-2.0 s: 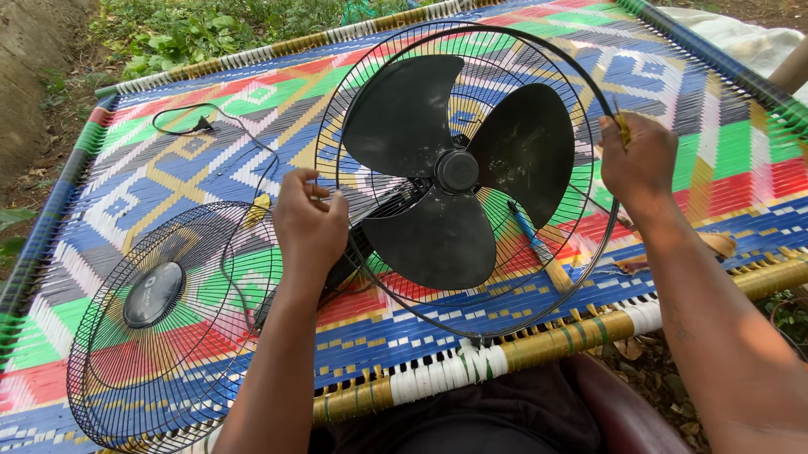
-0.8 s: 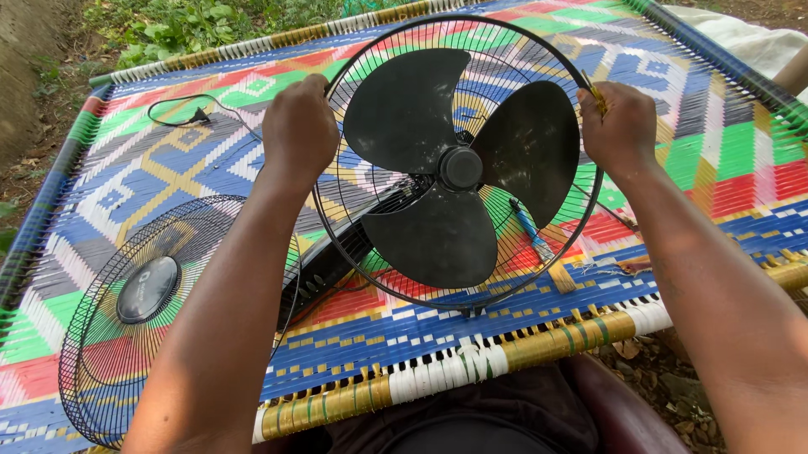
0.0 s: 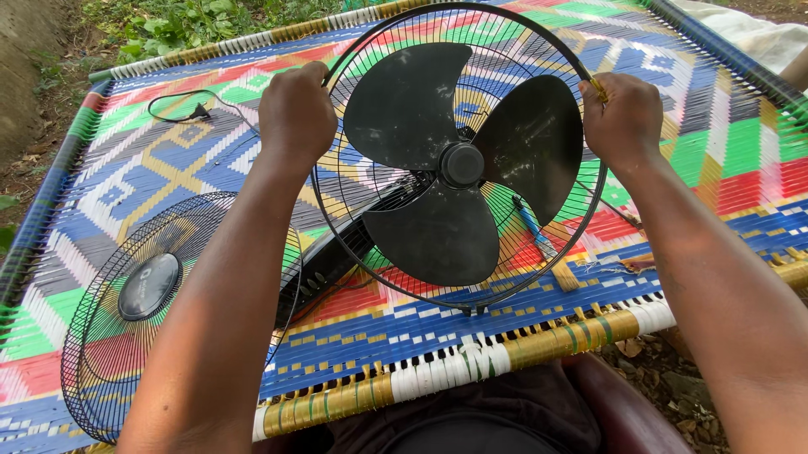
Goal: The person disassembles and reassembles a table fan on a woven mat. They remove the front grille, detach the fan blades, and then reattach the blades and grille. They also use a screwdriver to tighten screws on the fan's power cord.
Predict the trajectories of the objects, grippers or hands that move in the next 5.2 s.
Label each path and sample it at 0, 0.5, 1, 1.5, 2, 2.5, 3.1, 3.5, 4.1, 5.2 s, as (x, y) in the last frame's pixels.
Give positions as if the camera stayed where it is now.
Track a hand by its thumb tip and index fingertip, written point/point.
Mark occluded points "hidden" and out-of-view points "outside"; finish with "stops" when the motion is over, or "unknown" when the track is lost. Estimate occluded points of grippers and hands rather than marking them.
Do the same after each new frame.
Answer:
yellow-handled screwdriver: (597, 88) (599, 90) (601, 93) (602, 89) (598, 89) (596, 84) (596, 83) (599, 84) (600, 88) (636, 118)
left hand: (323, 87)/(325, 77) (326, 92)/(328, 80) (322, 103)/(322, 85) (319, 111)/(319, 92) (327, 102)/(328, 90) (325, 99)/(326, 84) (328, 93)/(331, 84) (330, 93)/(330, 85) (334, 98)/(334, 85) (341, 163)/(295, 132)
right hand: (583, 86)/(591, 94) (583, 87)/(591, 99) (586, 91)/(589, 94) (587, 88)/(592, 90) (584, 89)/(590, 95) (582, 83)/(589, 91) (582, 79)/(587, 85) (582, 82)/(586, 87) (579, 90)/(585, 93) (612, 114)/(603, 118)

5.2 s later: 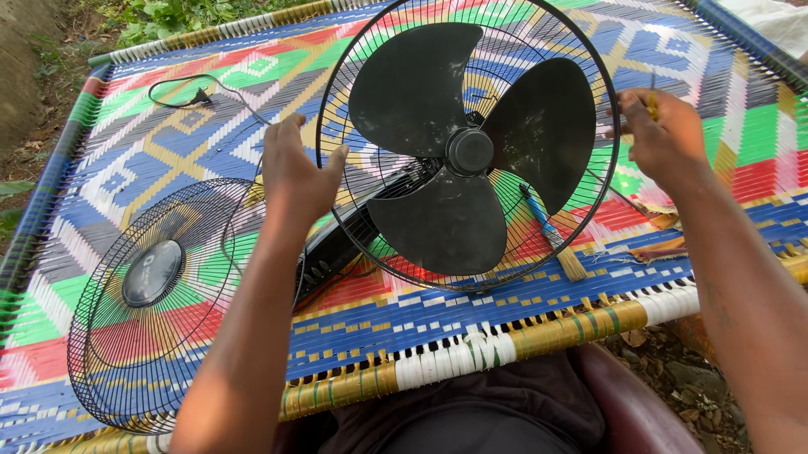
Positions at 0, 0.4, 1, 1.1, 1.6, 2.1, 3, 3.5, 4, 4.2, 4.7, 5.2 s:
black plastic grille rim ring: (468, 139) (461, 140) (451, 166) (451, 172) (455, 173) (402, 159) (399, 169) (400, 170) (400, 172) (401, 172) (401, 172) (404, 179)
yellow-handled screwdriver: (651, 102) (616, 200) (619, 207) (618, 209) (585, 231) (503, 253) (440, 237) (445, 231) stops
black three-blade table fan: (461, 155) (461, 155) (461, 155) (461, 155) (458, 154) (394, 121) (356, 132) stops
left hand: (345, 147)/(298, 114) (461, 303)/(467, 292) (458, 297)/(466, 291) (456, 299)/(465, 288) (460, 290)/(465, 285) (390, 204)/(407, 191) (398, 243)/(388, 219) (397, 247)/(388, 222) stops
right hand: (626, 98)/(616, 102) (591, 195)/(621, 186) (587, 210)/(610, 203) (587, 213)/(608, 206) (570, 255)/(573, 233) (518, 265)/(504, 245) (455, 244)/(434, 224) (456, 240)/(440, 222) (455, 240)/(445, 222) (451, 236)/(443, 217) (449, 241)/(447, 214) (453, 244)/(455, 222)

